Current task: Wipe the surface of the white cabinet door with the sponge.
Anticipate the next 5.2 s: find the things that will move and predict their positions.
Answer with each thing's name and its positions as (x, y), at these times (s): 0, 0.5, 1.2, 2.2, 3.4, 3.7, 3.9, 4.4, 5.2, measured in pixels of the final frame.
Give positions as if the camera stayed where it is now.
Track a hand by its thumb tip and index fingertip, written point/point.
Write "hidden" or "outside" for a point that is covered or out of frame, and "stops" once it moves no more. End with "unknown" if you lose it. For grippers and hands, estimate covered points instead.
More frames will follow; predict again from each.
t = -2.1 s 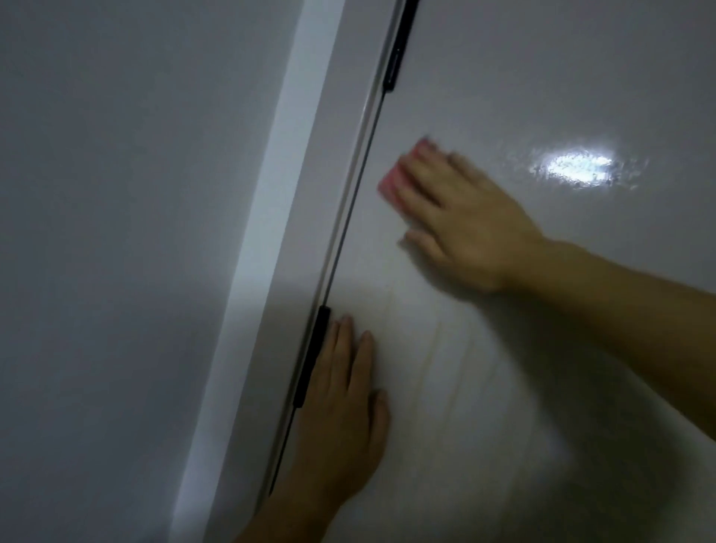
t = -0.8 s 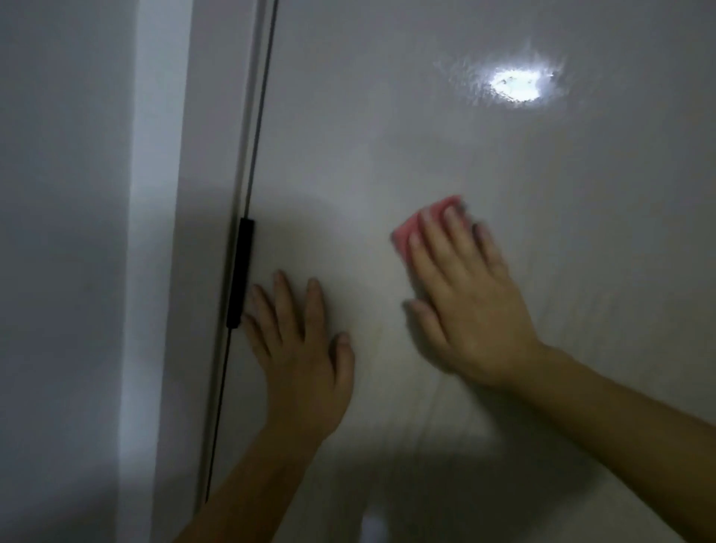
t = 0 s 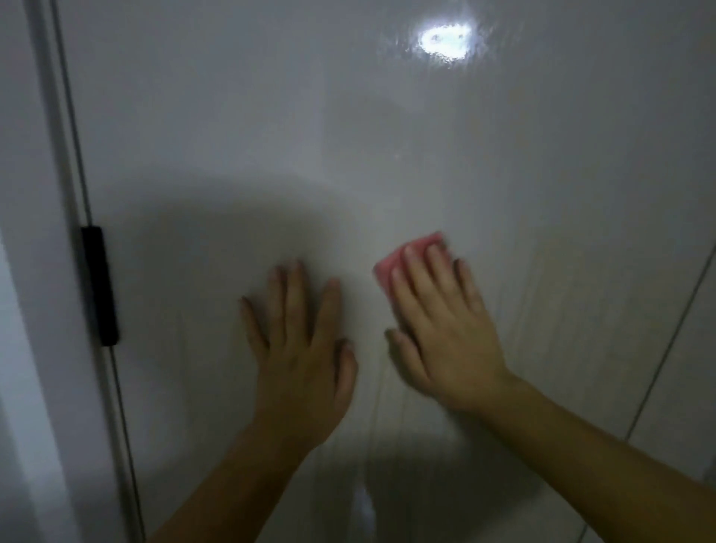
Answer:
pink and green sponge: (417, 273) (505, 294) (638, 328) outside (609, 366) (541, 363) (449, 392) (381, 374) (244, 373)
left hand: (344, 338)/(326, 278) (439, 347)/(437, 286) (567, 363)/(574, 306) (552, 438)/(548, 380) (457, 440)/(434, 382) (390, 437)/(365, 382) (382, 447)/(366, 384) (290, 433)/(266, 377) (214, 442)/(178, 396)
right hand: (393, 318)/(400, 258) (488, 332)/(492, 276) (599, 358)/(626, 308) (689, 372)/outside (566, 392)/(592, 347) (507, 390)/(531, 340) (428, 427)/(435, 376) (375, 404)/(367, 358) (253, 407)/(225, 366)

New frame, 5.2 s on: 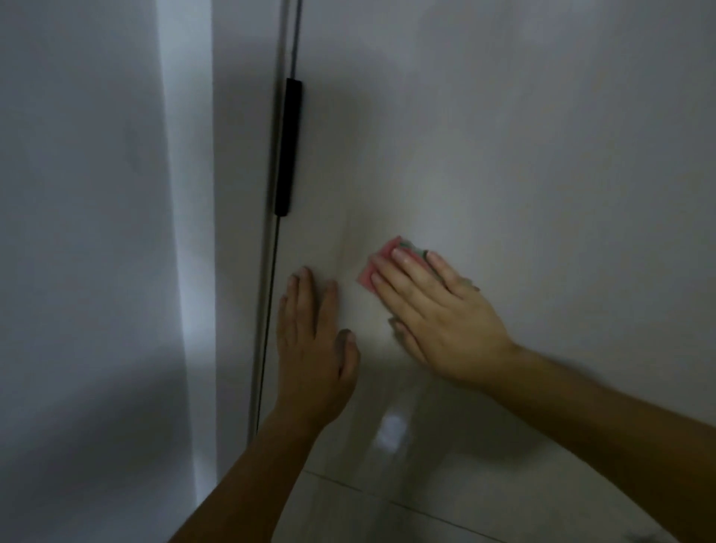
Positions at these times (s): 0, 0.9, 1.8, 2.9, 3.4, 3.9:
pink and green sponge: (396, 273) (328, 285) (643, 352) outside outside outside
left hand: (348, 331)/(325, 281) (316, 363)/(298, 313) (468, 430)/(478, 375) (547, 480)/(565, 442) (547, 480)/(564, 441) (491, 471)/(494, 427)
right hand: (397, 308)/(381, 261) (349, 313)/(310, 277) (574, 364)/(634, 328) outside outside (665, 467)/outside

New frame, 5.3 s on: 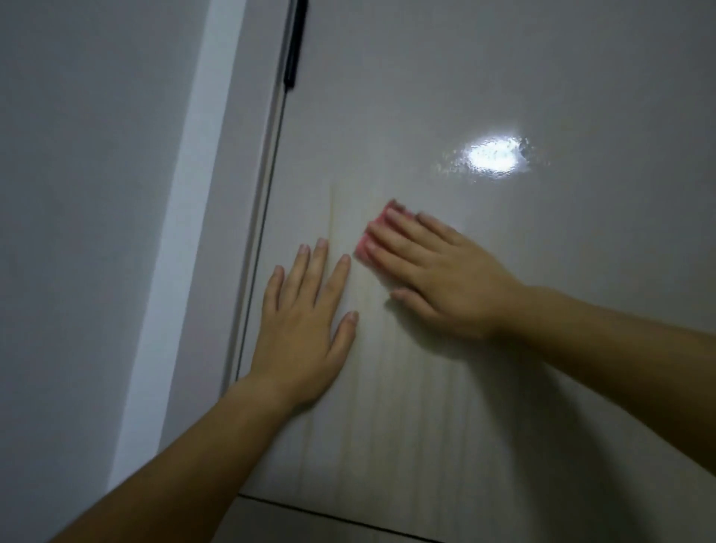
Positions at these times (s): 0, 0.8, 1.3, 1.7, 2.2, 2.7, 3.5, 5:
pink and green sponge: (389, 238) (281, 263) (334, 274) (418, 256) (512, 254) (550, 353) outside outside
left hand: (352, 311)/(343, 252) (300, 374)/(271, 313) (304, 382)/(279, 320) (305, 379)/(279, 318) (312, 371)/(280, 320) (491, 435)/(483, 367) (639, 482)/(627, 405) outside
right hand: (396, 285)/(371, 235) (291, 306)/(262, 265) (345, 318)/(321, 271) (413, 306)/(403, 250) (483, 300)/(493, 237) (532, 416)/(526, 347) outside outside

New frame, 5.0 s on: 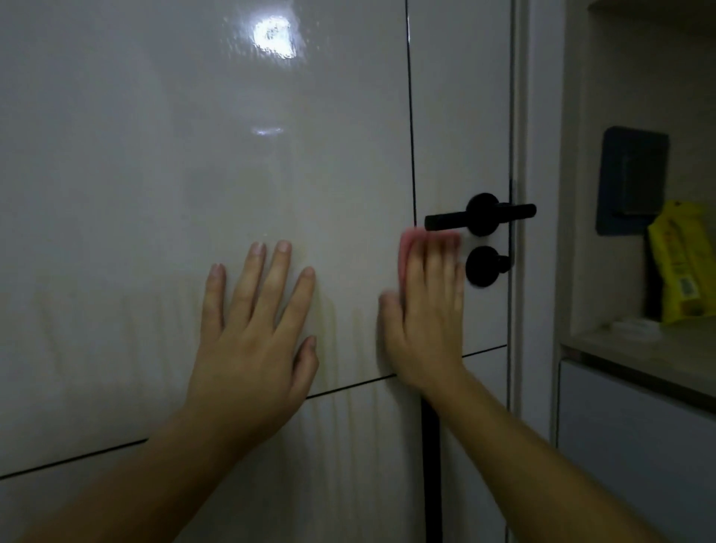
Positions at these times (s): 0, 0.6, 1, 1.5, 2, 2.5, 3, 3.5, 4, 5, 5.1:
pink and green sponge: (430, 257) (438, 292) (472, 320) (308, 340) (240, 337) (208, 301) (137, 249) (48, 232) outside outside outside
left hand: (305, 333)/(296, 266) (307, 333)/(296, 265) (303, 335)/(297, 267) (159, 366)/(136, 294) (147, 369)/(138, 298) (26, 380)/outside outside outside outside outside outside
right hand: (389, 288)/(421, 235) (401, 323)/(433, 273) (430, 338)/(472, 304) (260, 392)/(295, 322) (238, 397)/(211, 334) (214, 351)/(175, 291) (122, 315)/(103, 236) (31, 305)/(13, 212) outside outside outside

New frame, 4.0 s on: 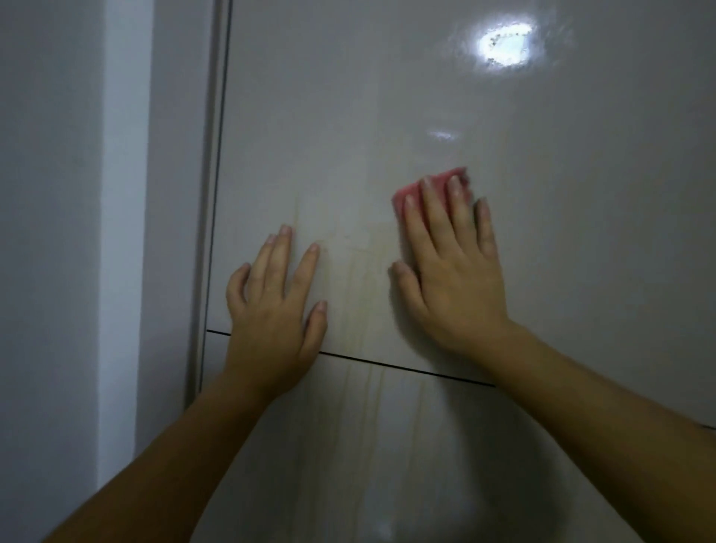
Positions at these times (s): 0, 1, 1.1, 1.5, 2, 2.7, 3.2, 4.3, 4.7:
pink and green sponge: (434, 206) (276, 209) (272, 306) (255, 289) (233, 190) (415, 335) (574, 384) outside outside
left hand: (319, 299)/(307, 244) (262, 350)/(225, 297) (258, 355)/(224, 304) (257, 367)/(224, 316) (250, 371)/(227, 320) (260, 375)/(231, 328) (423, 410)/(420, 355) (601, 492)/(601, 425) (597, 505)/(593, 434)
right hand: (399, 256)/(414, 191) (276, 268)/(257, 207) (289, 348)/(255, 300) (270, 341)/(240, 290) (246, 252)/(219, 192) (386, 372)/(403, 318) (522, 405)/(565, 358) outside outside

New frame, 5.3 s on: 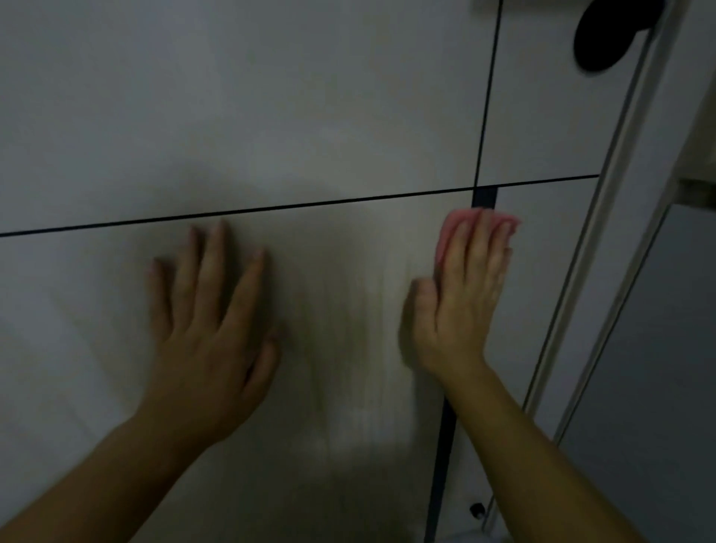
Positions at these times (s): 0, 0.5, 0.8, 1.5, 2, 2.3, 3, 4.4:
pink and green sponge: (474, 241) (424, 259) (322, 274) (33, 291) outside outside outside (62, 353)
left hand: (273, 324)/(248, 245) (226, 332)/(204, 256) (89, 349)/(26, 286) outside outside outside outside (121, 359)/(49, 318)
right hand: (428, 268)/(476, 218) (365, 280)/(421, 234) (280, 305)/(307, 245) (24, 352)/outside outside outside (101, 422)/(52, 359) (152, 366)/(104, 310)

